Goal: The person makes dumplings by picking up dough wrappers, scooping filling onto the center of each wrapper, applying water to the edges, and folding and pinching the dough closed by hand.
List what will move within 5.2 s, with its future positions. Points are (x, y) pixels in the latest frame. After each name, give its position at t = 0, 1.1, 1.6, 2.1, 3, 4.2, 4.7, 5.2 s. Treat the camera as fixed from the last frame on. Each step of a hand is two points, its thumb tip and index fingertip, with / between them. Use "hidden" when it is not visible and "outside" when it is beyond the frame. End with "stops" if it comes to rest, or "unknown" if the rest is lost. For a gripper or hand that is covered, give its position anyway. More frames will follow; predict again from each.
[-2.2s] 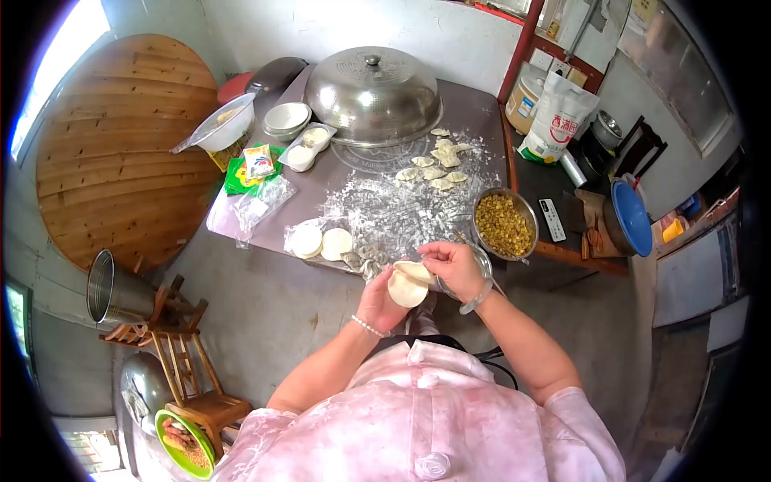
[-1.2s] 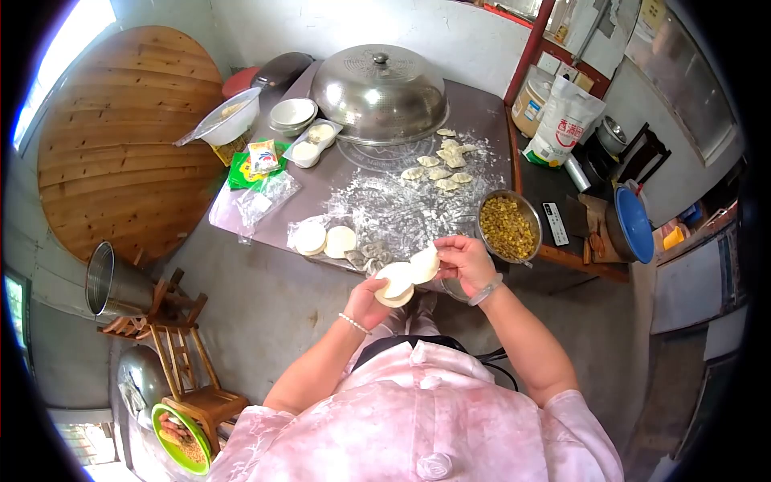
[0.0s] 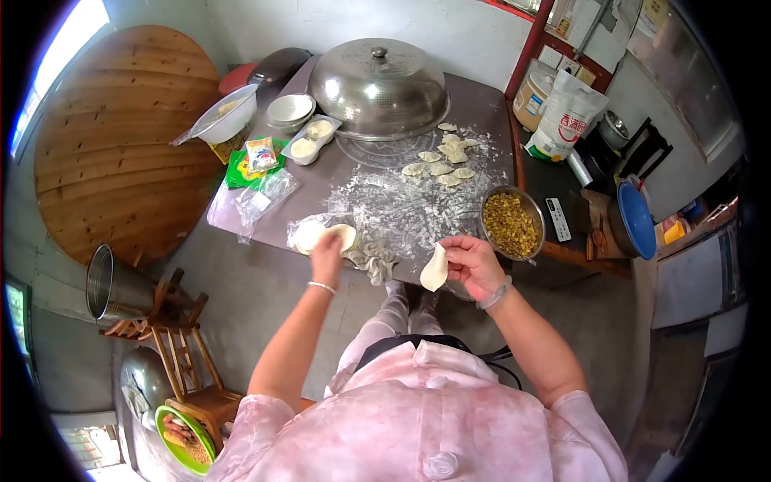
round dumpling wrapper: (434, 269) (407, 278) (412, 284) (415, 292) (412, 294) (443, 281) (442, 268) (450, 239)
metal spoon: hidden (528, 260) (533, 248) (537, 235) (502, 229) (517, 251) (523, 243) (482, 244)
left hand: (340, 239)/(342, 234) (388, 255)/(414, 251) (394, 261)/(419, 258) (398, 265)/(424, 265) (396, 269)/(421, 269) (422, 253)/(455, 255) (418, 241)/(452, 242) (426, 219)/(455, 215)
right hand: (449, 251)/(440, 243) (508, 274)/(508, 272) (533, 258)/(536, 257) (542, 244)/(542, 248) (502, 232)/(500, 239) (527, 256)/(526, 261) (534, 252)/(529, 257) (503, 264)/(496, 269)

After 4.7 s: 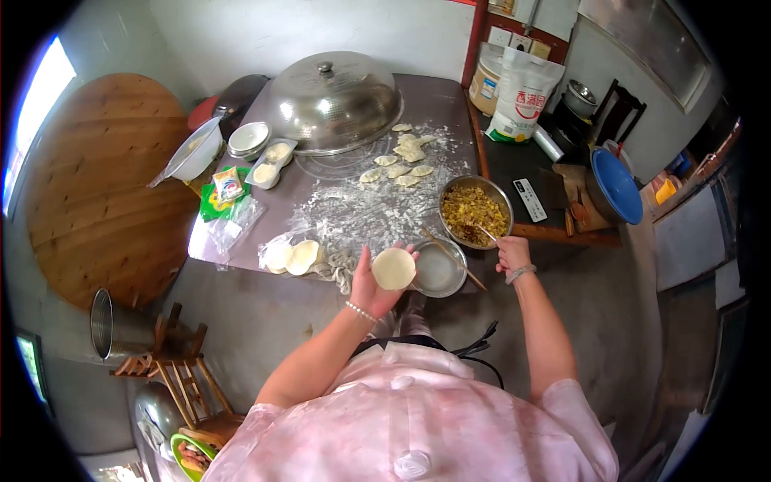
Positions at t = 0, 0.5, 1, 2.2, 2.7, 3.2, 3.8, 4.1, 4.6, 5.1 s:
round dumpling wrapper: (393, 269) (400, 239) (407, 241) (407, 246) (401, 252) (381, 263) (386, 263) (391, 263) (401, 263) (409, 272)
metal spoon: (484, 231) (432, 240) (435, 247) (484, 223) (483, 232) stops
wooden chopstick: (455, 260) (455, 260) (455, 260) (455, 260) (455, 260) (448, 250) (450, 270) (468, 271) (446, 277) (438, 271)
left hand: (364, 247)/(400, 242) (373, 224)/(402, 214) (383, 226)/(407, 217) (389, 226)/(412, 221) (385, 230)/(410, 225) (362, 242)/(388, 235) (366, 243)/(394, 235) (368, 243)/(398, 235) (377, 242)/(408, 235) (381, 243)/(422, 243)
right hand: (497, 238)/(492, 244) (454, 256)/(449, 263) (451, 270)/(454, 271) (498, 235)/(494, 241) (478, 253)/(478, 248) (462, 271)/(462, 260) (475, 280)/(465, 276) (489, 283)/(485, 277) (485, 300)/(478, 290) (482, 289)/(476, 279)

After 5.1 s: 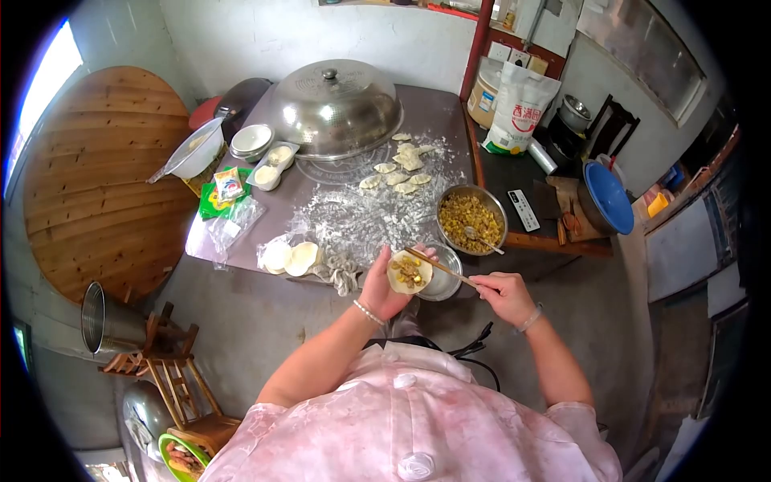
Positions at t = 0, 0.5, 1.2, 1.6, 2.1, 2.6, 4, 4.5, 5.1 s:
round dumpling wrapper: (410, 272) (400, 272) (413, 279) (409, 273) (394, 259) (388, 256) (382, 267) (391, 270) (413, 293)
wooden chopstick: (441, 266) (455, 273) (449, 267) (442, 259) (408, 279) (422, 282) (425, 251) (431, 259) (431, 259)
left hand: (384, 244)/(423, 245) (371, 245)/(412, 246) (384, 245)/(430, 256) (374, 244)/(422, 250) (351, 243)/(400, 233) (342, 238)/(394, 227) (343, 242)/(392, 237) (352, 243)/(401, 242) (381, 257)/(432, 264)
right hand: (480, 290)/(474, 280) (480, 282)/(475, 278) (488, 279)/(480, 270) (481, 276)/(475, 268) (450, 301)/(443, 291) (467, 297)/(460, 289) (444, 274)/(444, 270) (449, 271)/(446, 259) (443, 301)/(440, 299)

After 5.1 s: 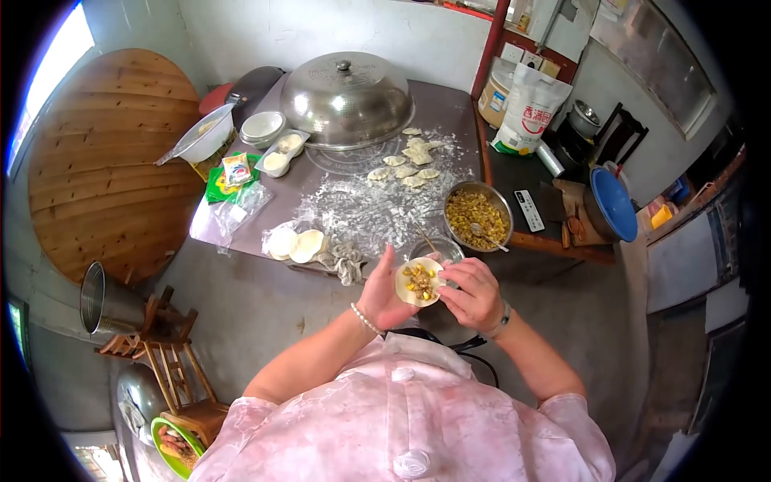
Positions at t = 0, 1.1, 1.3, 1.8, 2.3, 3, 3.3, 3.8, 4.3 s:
round dumpling wrapper: (419, 282) (428, 289) (429, 292) (428, 294) (434, 293) (440, 298) (439, 299) (443, 297) (441, 281)
left hand: (389, 245)/(439, 255) (405, 250)/(450, 264) (409, 254)/(452, 267) (431, 278)/(451, 270) (445, 304)/(459, 285) (450, 308)/(465, 298) (452, 307)/(466, 296) (454, 306)/(457, 281) (437, 283)/(446, 262)
right hand: (449, 292)/(446, 289) (450, 311)/(442, 306) (446, 313)/(444, 308) (446, 304)/(446, 300) (453, 296)/(455, 293) (457, 296)/(458, 288) (454, 300)/(455, 294) (459, 292)/(464, 288) (475, 275)/(479, 260)

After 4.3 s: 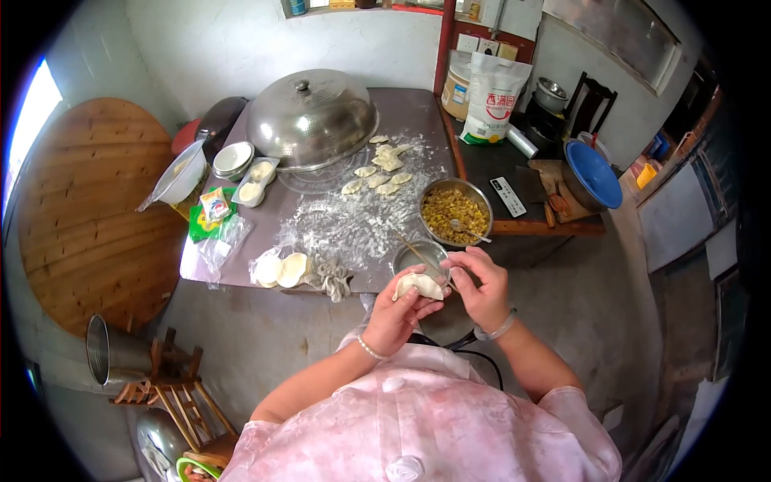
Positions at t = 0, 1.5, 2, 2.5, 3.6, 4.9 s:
round dumpling wrapper: (418, 286) (415, 287) (417, 290) (419, 292) (425, 302) (435, 308)
left hand: (414, 289)/(422, 266) (417, 292)/(413, 279) (420, 290)/(417, 284) (423, 290)/(420, 283) (433, 301)/(428, 282) (437, 306)/(433, 282)
right hand: (451, 275)/(452, 259) (433, 295)/(433, 271) (435, 295)/(434, 283) (439, 301)/(439, 290) (442, 301)/(441, 300) (444, 302)/(444, 299)

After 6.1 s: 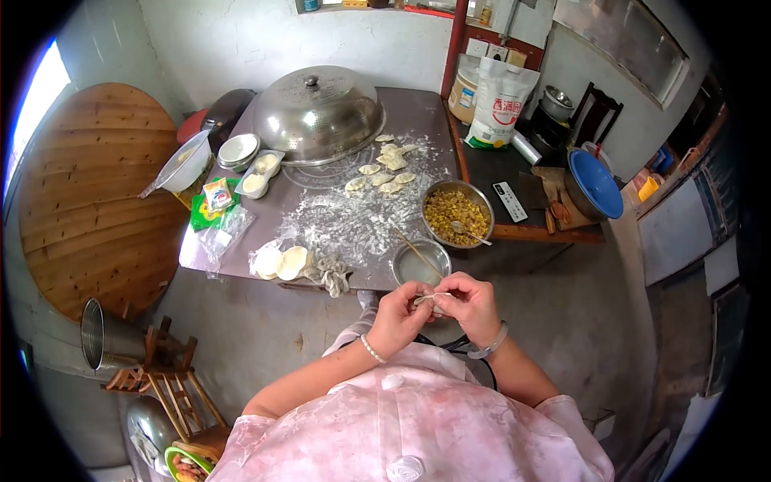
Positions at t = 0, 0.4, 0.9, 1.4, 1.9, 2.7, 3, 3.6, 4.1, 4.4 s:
round dumpling wrapper: (430, 302) (432, 295) (434, 304) (437, 307) (434, 291) (424, 283) (408, 289) (399, 264) (387, 227) (363, 190)
left hand: (431, 300)/(433, 294) (426, 296)/(428, 287) (424, 297)/(422, 293) (425, 300)/(425, 294) (410, 284)/(412, 280) (415, 295)/(418, 292) (402, 289)/(406, 287) (382, 264)/(388, 263) (331, 278)/(336, 276) (325, 285)/(330, 283)
right hand: (438, 297)/(437, 289) (436, 296)/(432, 286) (434, 299)/(436, 295) (432, 294)/(431, 285) (434, 287)/(429, 277) (421, 275)/(417, 269) (407, 284)/(401, 278) (393, 265)/(387, 260) (382, 225)/(382, 224) (380, 199)/(383, 198)

